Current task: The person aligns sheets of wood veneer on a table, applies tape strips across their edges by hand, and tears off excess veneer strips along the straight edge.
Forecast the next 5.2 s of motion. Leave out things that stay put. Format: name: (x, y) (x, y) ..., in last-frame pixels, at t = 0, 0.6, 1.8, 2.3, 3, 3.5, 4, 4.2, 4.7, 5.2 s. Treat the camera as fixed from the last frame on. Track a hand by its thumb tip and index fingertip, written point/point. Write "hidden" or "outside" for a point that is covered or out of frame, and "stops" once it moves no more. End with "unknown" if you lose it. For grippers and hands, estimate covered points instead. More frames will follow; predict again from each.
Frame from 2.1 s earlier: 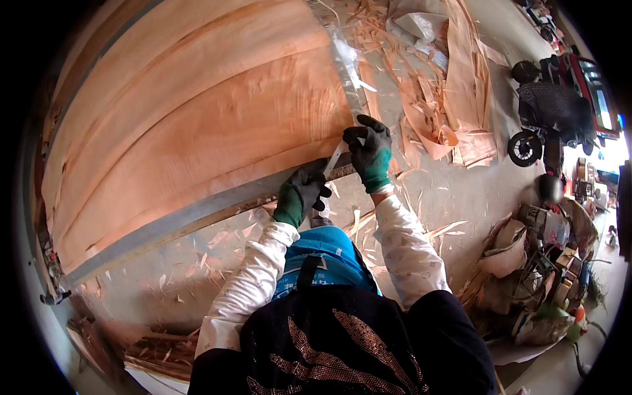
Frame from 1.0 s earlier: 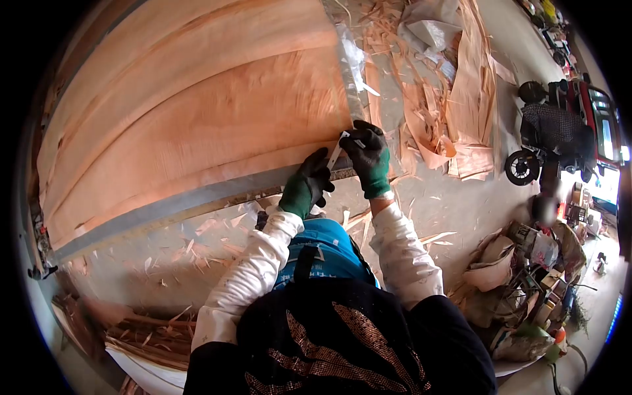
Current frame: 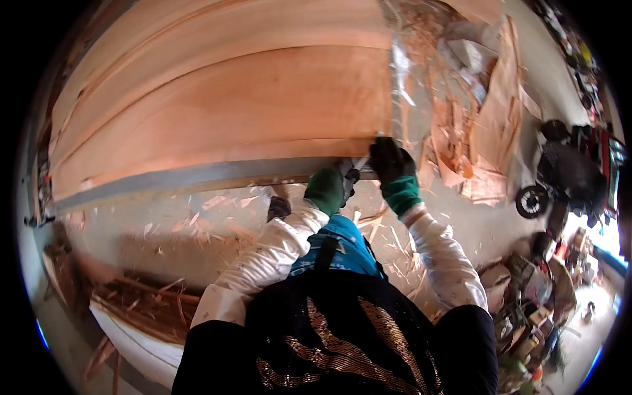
white perforated tape strip: (359, 164) (231, 149) (131, 164) (130, 172) (89, 204) (92, 178) (78, 196) (74, 205) (70, 188) (66, 202)
left hand: (351, 173)/(350, 166) (226, 163)/(227, 153) (130, 175)/(132, 166) (129, 183)/(127, 170) (88, 212)/(90, 207) (90, 185)/(93, 178) (79, 204)/(81, 203) (73, 211)/(76, 209) (70, 194)/(71, 188) (66, 206)/(67, 207)
right hand: (379, 162)/(374, 146) (299, 174)/(280, 154) (204, 161)/(194, 148) (139, 174)/(133, 166) (95, 181)/(93, 174) (95, 178)/(94, 173) (88, 188)/(86, 182) (70, 195)/(67, 190) (71, 188)/(70, 184) (69, 194)/(68, 190)

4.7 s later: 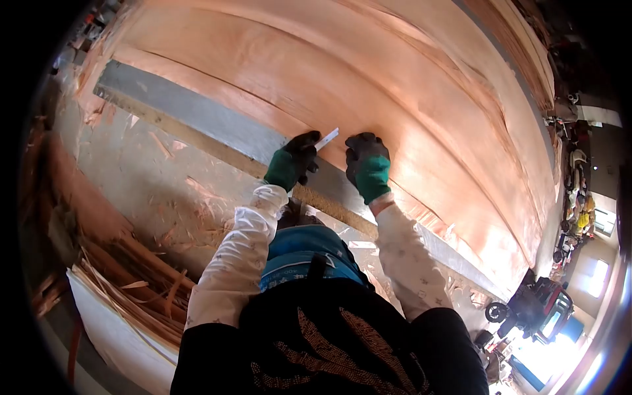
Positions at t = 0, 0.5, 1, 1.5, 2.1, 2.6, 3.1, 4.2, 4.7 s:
white perforated tape strip: (326, 140) (249, 132) (192, 123) (223, 90) (222, 91) (214, 105) (112, 109) (161, 82) (141, 65)
left hand: (314, 150)/(317, 136) (224, 135)/(225, 139) (145, 112)/(152, 104) (173, 75)/(181, 72) (176, 76)/(185, 70) (159, 90)/(160, 84) (78, 93)/(83, 92) (114, 62)/(119, 58) unknown
right hand: (347, 153)/(348, 142) (321, 151)/(319, 137) (203, 75)/(204, 63) (195, 75)/(198, 61) (197, 73)/(200, 65) (192, 83)/(189, 68) (123, 45)/(124, 37) (125, 59)/(126, 51) (123, 55)/(127, 53)

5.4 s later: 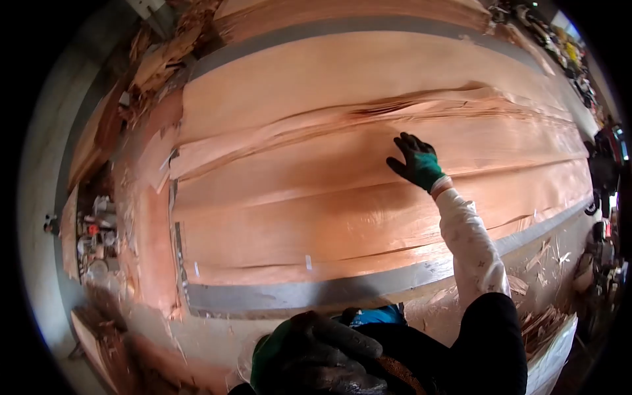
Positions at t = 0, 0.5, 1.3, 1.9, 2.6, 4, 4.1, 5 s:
white perforated tape strip: (292, 318) (354, 350) stops
wide wood veneer sheet: (385, 158) (385, 158) (416, 161) (421, 201) (475, 212) (483, 209) (483, 209) (371, 178)
long narrow veneer strip: (380, 103) (380, 103) (380, 103) (380, 103) (380, 103) (449, 100) (449, 100) (476, 115)
left hand: outside/(362, 366) (380, 203)/(377, 169) (357, 180)/(347, 173) (362, 206)/(356, 191) (361, 258)/(364, 245) (370, 249)/(359, 237) (370, 247)/(360, 236) (446, 135)/(443, 137)
right hand: (390, 164)/(398, 140) (393, 191)/(397, 166) (409, 184)/(413, 166) (431, 178)/(437, 181) (439, 249)/(444, 242) (486, 90)/(478, 86) (485, 88)/(479, 84) (548, 121)/(546, 116)

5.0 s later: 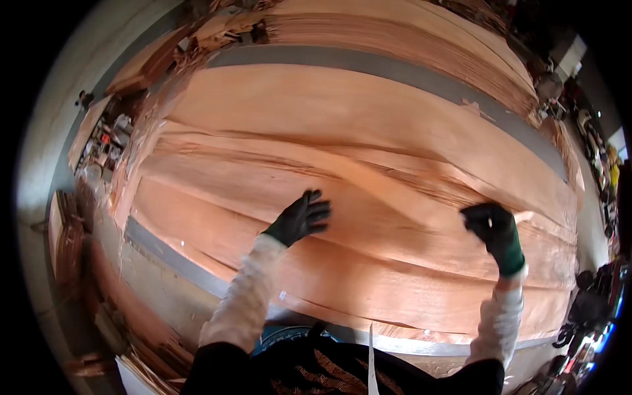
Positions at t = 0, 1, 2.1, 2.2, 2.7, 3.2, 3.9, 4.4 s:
long narrow veneer strip: (380, 186) (316, 275) (250, 301) (245, 313) (204, 264) (220, 269) (214, 252) (215, 253)
left hand: (302, 191)/(316, 194) (226, 212)/(236, 219) (140, 254)/(144, 240) (127, 255)/(129, 240) (126, 219)/(129, 216) (136, 215)/(139, 213) (138, 215)/(139, 223) (146, 225)/(147, 214)
right hand: (472, 226)/(468, 217) (441, 370)/(439, 366) (432, 346)/(433, 344) (431, 344)/(433, 342) (405, 334)/(408, 335) (403, 317)/(405, 315) (412, 333)/(413, 332) (419, 330)/(420, 326)

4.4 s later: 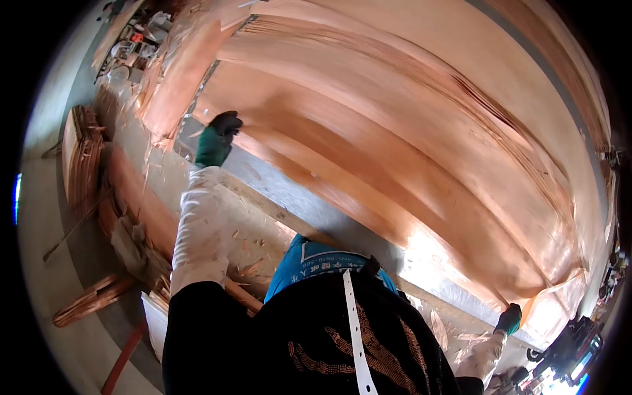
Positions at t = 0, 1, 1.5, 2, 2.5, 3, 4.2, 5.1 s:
white perforated tape strip: (357, 338) (357, 338) (357, 338) (357, 338) (291, 326) (262, 141) hidden (263, 192)
long narrow veneer strip: (370, 197) (361, 206) (300, 177) (244, 147) (249, 145) (256, 149) (316, 184) (364, 212)
left hand: (232, 135)/(238, 118) (240, 150)/(244, 128) (233, 149)/(240, 132) (149, 158)/(152, 142) (113, 184)/(119, 175) (181, 121)/(187, 120) (170, 117)/(168, 121) (249, 192)/(253, 188)
right hand: (511, 309)/(511, 305) (506, 312)/(512, 306) (311, 182)/(310, 161) (254, 147)/(254, 132) (214, 115)/(212, 107) (211, 115)/(211, 108) (208, 119)/(212, 111) (339, 190)/(341, 184)

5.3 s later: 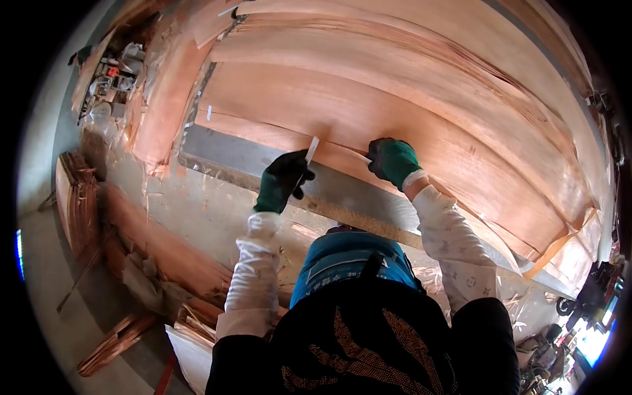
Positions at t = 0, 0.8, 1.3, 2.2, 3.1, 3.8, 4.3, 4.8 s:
white perforated tape strip: (309, 156) (331, 210) (346, 247) (438, 203) (446, 290) (499, 255) (514, 237) (511, 238)
long narrow veneer strip: (400, 176) (438, 202) (484, 234) (492, 228) (536, 264) (538, 261) (543, 262) (544, 261)
left hand: (302, 162)/(305, 154) (262, 138)/(254, 145) (373, 245)/(367, 241) (476, 225)/(476, 210) (456, 285)/(452, 282) (534, 284)/(535, 278) (545, 269)/(545, 261) (543, 266)/(543, 255)
right hand: (375, 161)/(375, 157) (325, 158)/(325, 141) (512, 258)/(514, 250) (527, 241)/(528, 234) (571, 239)/(570, 229) (558, 273)/(558, 272) (557, 269)/(557, 267) (548, 273)/(553, 263)

